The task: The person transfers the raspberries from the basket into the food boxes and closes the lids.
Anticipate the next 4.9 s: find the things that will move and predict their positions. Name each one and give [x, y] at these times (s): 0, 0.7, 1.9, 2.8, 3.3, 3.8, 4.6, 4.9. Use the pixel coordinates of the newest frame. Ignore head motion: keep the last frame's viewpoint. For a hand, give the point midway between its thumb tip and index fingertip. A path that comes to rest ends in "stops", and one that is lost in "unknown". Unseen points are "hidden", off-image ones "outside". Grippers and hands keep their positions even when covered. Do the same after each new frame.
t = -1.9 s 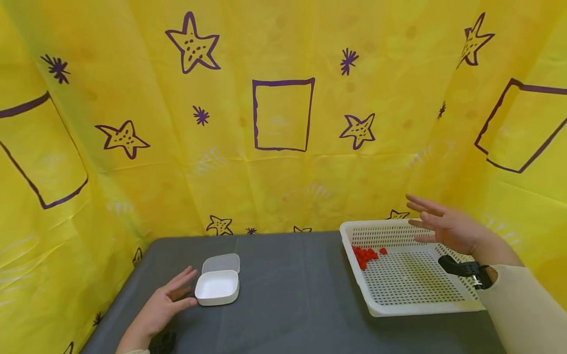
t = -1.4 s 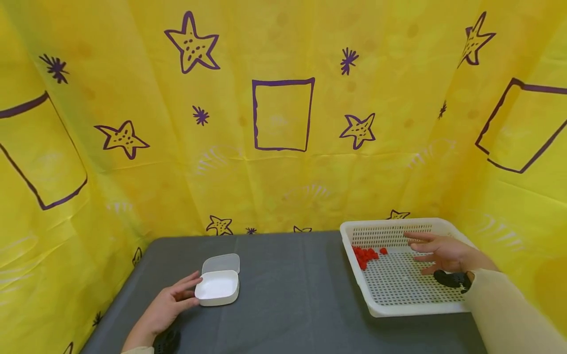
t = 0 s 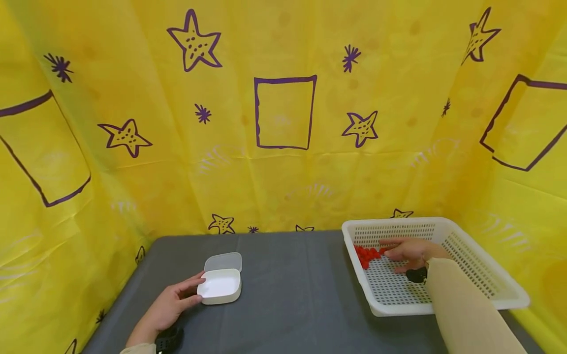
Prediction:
red raspberry: [383, 251] hidden hidden [379, 210] [326, 204] [301, 210] [240, 266] hidden
right hand: [381, 251] [372, 258] [384, 261] [381, 209] [326, 203] [300, 210] [234, 265] [225, 277]

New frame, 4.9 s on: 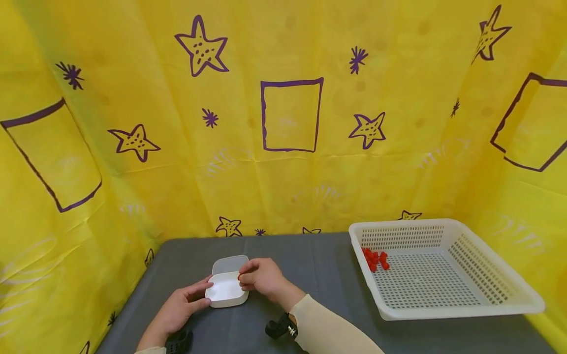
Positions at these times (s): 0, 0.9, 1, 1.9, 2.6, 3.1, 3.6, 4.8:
right hand: [233, 280] [232, 284] [231, 284] [273, 218] [393, 218] [394, 246] [385, 253] [381, 263]

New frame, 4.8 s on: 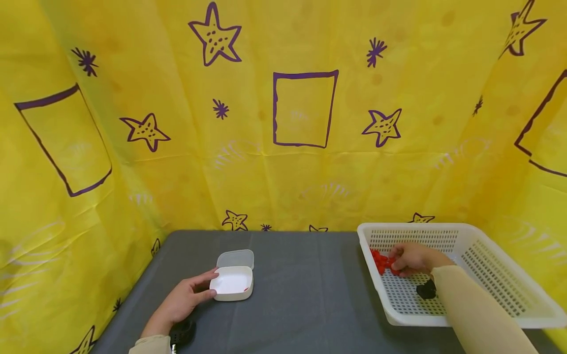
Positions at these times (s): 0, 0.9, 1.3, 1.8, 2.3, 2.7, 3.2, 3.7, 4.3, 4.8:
red raspberry: hidden hidden [399, 247] [384, 207] [309, 216] [266, 245] [243, 270] stops
right hand: [391, 266] [396, 266] [399, 248] [385, 206] [308, 217] [262, 247] [238, 273] stops

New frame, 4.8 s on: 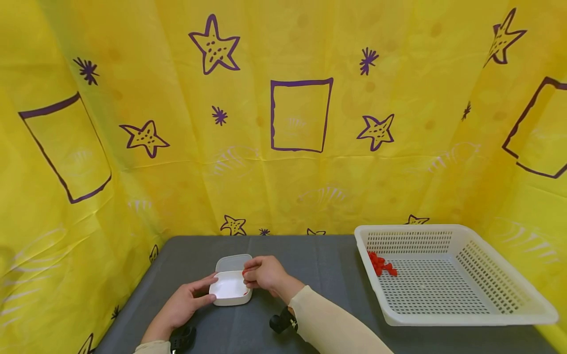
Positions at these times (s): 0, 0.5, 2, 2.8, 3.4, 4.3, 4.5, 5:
red raspberry: [245, 274] [247, 287] stops
red raspberry: hidden hidden [393, 272] [393, 272] [391, 271] [395, 259] [389, 243] [333, 222]
right hand: [238, 274] [238, 274] [387, 222] [388, 270] [392, 274] [393, 262] [388, 246] [330, 222]

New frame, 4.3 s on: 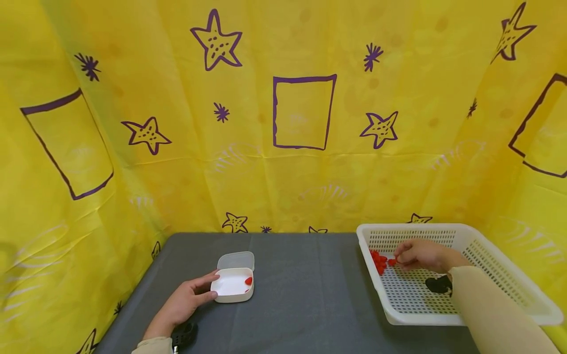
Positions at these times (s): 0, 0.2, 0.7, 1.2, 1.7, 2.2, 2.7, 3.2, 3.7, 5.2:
red raspberry: [398, 259] [392, 242] [335, 220] [268, 242] [240, 268] [232, 279] [241, 279] stops
right hand: [395, 261] [390, 245] [332, 221] [264, 243] [235, 268] [227, 269] [239, 253] [318, 200] [388, 214] [388, 267]

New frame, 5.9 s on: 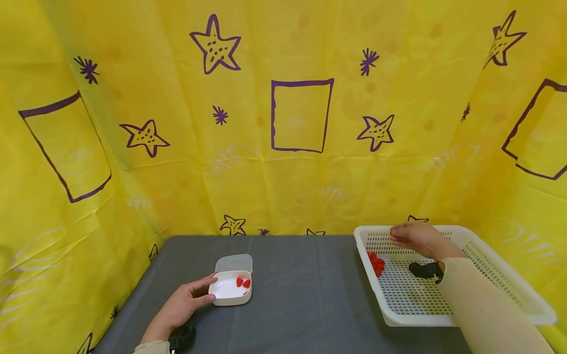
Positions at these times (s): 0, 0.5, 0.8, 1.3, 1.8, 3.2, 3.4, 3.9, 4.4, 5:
red raspberry: [392, 236] [342, 212] [285, 230] [241, 261] [235, 271] [218, 293] stops
right hand: [389, 233] [340, 209] [282, 230] [234, 262] [228, 272] [332, 202] [365, 210] [382, 253] [380, 266] [382, 268]

